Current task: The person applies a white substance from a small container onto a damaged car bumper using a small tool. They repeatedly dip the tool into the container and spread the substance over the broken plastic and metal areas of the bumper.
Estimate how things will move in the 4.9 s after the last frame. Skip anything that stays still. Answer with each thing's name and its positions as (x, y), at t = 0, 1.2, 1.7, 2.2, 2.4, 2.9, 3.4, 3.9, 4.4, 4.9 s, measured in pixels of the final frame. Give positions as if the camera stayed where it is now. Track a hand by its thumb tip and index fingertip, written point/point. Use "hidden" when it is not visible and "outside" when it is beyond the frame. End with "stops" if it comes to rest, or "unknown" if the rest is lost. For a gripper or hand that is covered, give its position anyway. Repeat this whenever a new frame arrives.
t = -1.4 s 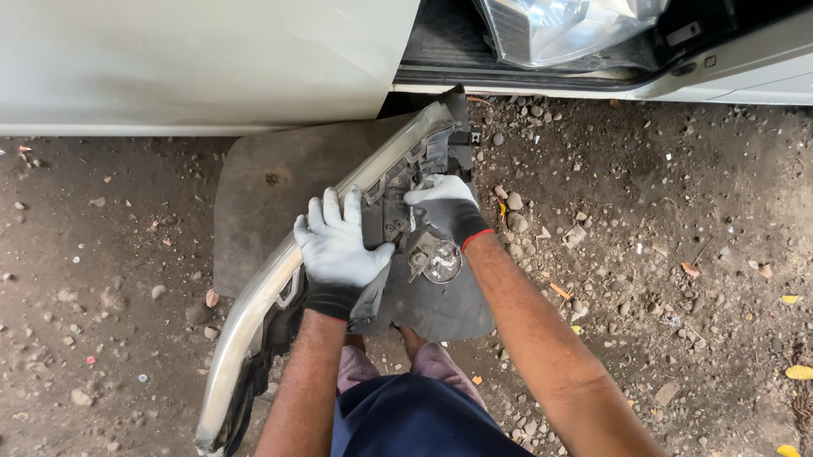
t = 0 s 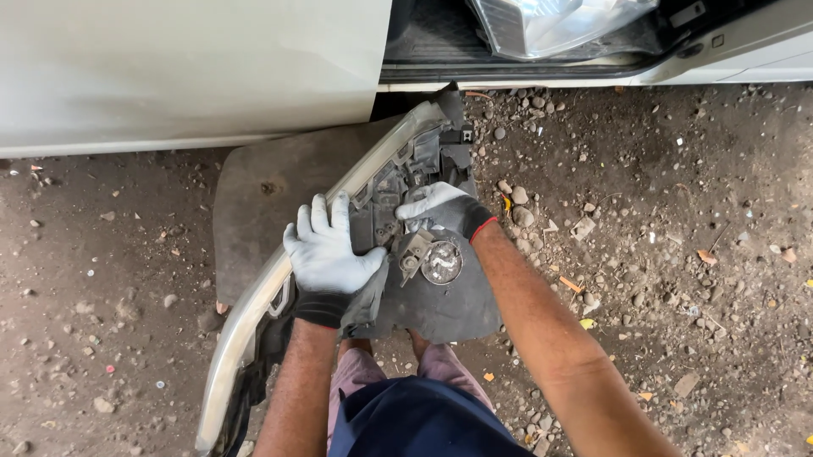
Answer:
small white glue bottle with thin nozzle: hidden (438, 223) (440, 210) (434, 206) (435, 204) (436, 207) (480, 236) (458, 255) (446, 259) (441, 255)
right hand: (397, 214)/(408, 219) (443, 230)/(447, 204) (433, 217)/(450, 221) (430, 217)/(444, 221) (425, 218)/(443, 218) (431, 218)/(444, 218) (485, 253)/(487, 249) (473, 272)/(475, 256) (456, 271)/(457, 260) (451, 266)/(453, 256)

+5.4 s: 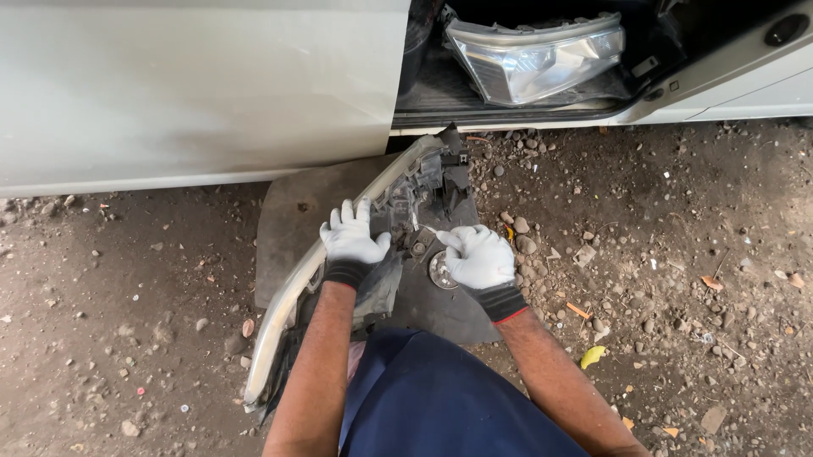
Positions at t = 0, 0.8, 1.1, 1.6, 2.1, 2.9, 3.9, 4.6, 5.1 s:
small white glue bottle with thin nozzle: (442, 236) (445, 235) (444, 234) (443, 228) (442, 222) (441, 215) (430, 240) (431, 240) (435, 244)
right hand: (451, 242)/(455, 238) (452, 242)/(457, 236) (450, 238)/(456, 235) (447, 228)/(456, 230) (447, 226)/(454, 221) (443, 213)/(452, 215) (437, 243)/(442, 241) (437, 242)/(445, 241) (439, 245)/(447, 248)

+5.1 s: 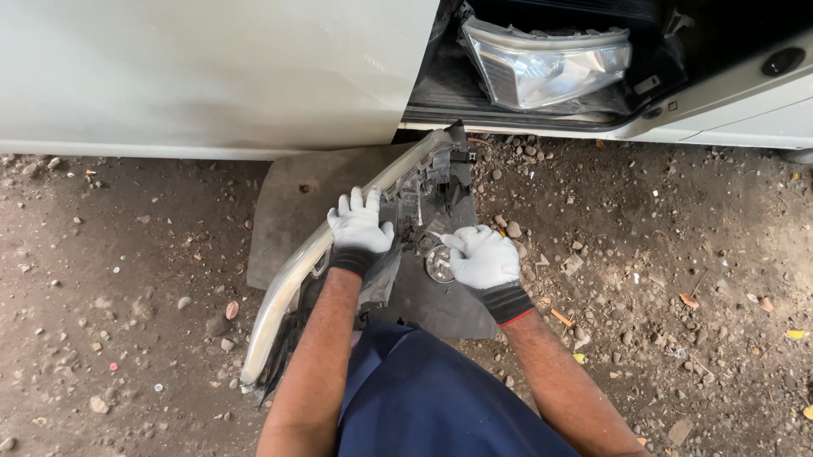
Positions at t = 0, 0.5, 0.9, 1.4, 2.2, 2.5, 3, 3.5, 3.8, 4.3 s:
right hand: (452, 240)/(459, 244) (448, 240)/(455, 242) (441, 246)/(442, 243) (449, 244)/(456, 245) (457, 240)/(465, 243) (455, 241)/(462, 245) (445, 245)/(453, 245) (449, 244)/(455, 244) (451, 243)/(460, 246) (454, 249)/(465, 253)

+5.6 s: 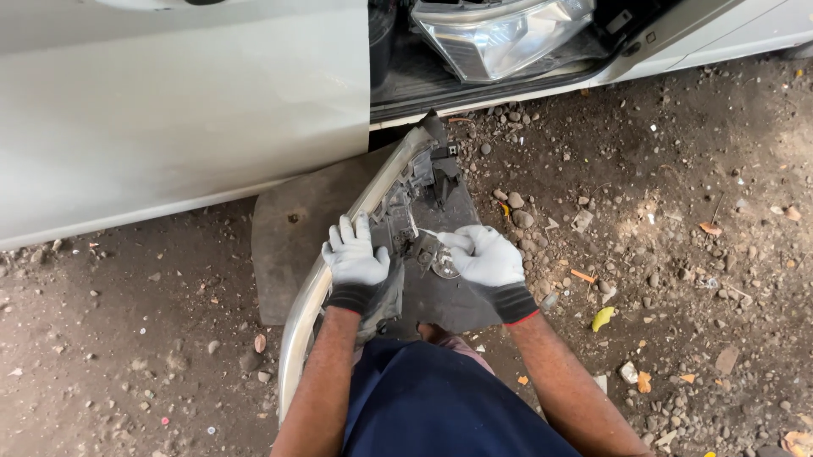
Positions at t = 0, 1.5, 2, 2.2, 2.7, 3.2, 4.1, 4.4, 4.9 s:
car headlight assembly: (352, 269) (378, 255) (380, 254) (381, 255) (381, 254) (380, 254) (377, 246) stops
small white glue bottle with thin nozzle: (445, 237) (457, 299) (434, 289) (432, 291) (434, 285) (423, 284) (463, 209) (453, 212) (450, 210)
left hand: (383, 253)/(357, 211) (410, 244)/(358, 197) (417, 247)/(361, 196) (418, 248)/(362, 197) (414, 248)/(358, 199) (410, 246)/(361, 200) (411, 239)/(363, 196) stops
right hand: (454, 245)/(455, 241) (445, 302)/(446, 300) (430, 292)/(431, 287) (428, 291)/(429, 287) (428, 286)/(428, 285) (418, 285)/(421, 281) (461, 214)/(457, 212) (452, 218)/(453, 217) (462, 227)/(464, 218)

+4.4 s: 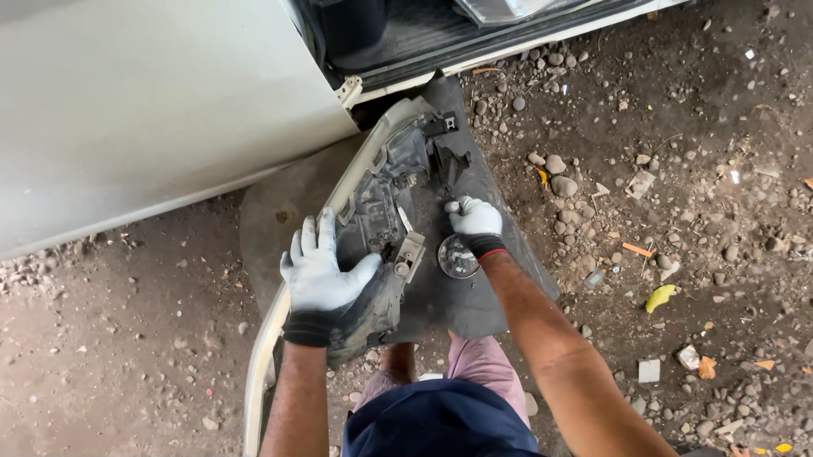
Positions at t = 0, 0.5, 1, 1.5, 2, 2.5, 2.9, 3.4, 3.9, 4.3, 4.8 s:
car headlight assembly: (335, 269) (333, 270) (329, 273) (323, 274) (321, 271) (315, 277) (310, 280) (303, 286) (298, 292) stops
left hand: (379, 262)/(323, 209) (375, 261)/(319, 210) (372, 260)/(319, 208) (372, 263)/(318, 210) (373, 260)/(319, 210) (361, 262)/(317, 212) (349, 264)/(319, 210) (346, 267)/(320, 213) (345, 270)/(311, 213) stops
right hand: (453, 210)/(456, 207) (463, 224)/(469, 212) (453, 261)/(469, 240) (452, 253)/(456, 237) (450, 259)/(450, 237) (445, 260)/(450, 246) (436, 254)/(441, 246) (443, 267)/(443, 258) (372, 255)/(377, 252) (380, 249)/(380, 250) (382, 249)/(381, 251)

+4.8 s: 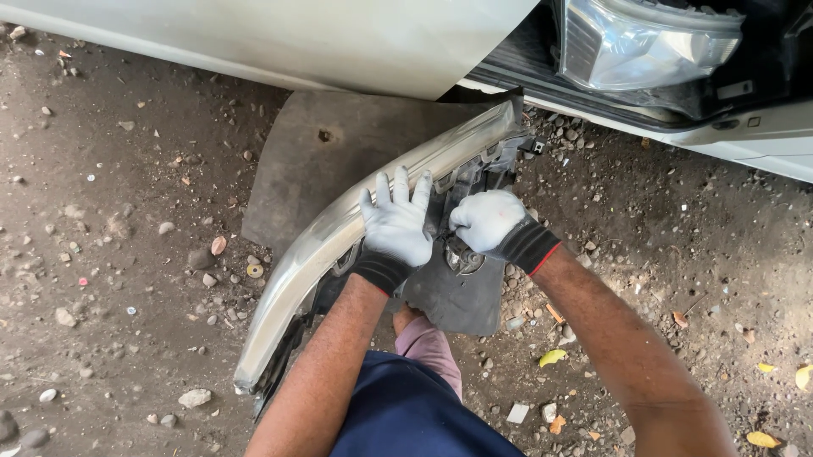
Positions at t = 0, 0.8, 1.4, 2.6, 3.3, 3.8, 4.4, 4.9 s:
car headlight assembly: (363, 236) (362, 237) (361, 237) (364, 233) (380, 230) stops
left hand: (424, 237)/(422, 171) (425, 236)/(421, 171) (422, 233)/(420, 172) (441, 241)/(416, 170) (440, 245)/(431, 175) (444, 238)/(426, 168) (434, 245)/(427, 171) (436, 241)/(430, 169)
right hand: (465, 231)/(456, 231) (464, 232)/(461, 228) (446, 235)/(466, 222) (497, 231)/(496, 227) (452, 272)/(467, 240) (453, 269)/(464, 240) (458, 271)/(459, 244) (462, 275)/(470, 266)

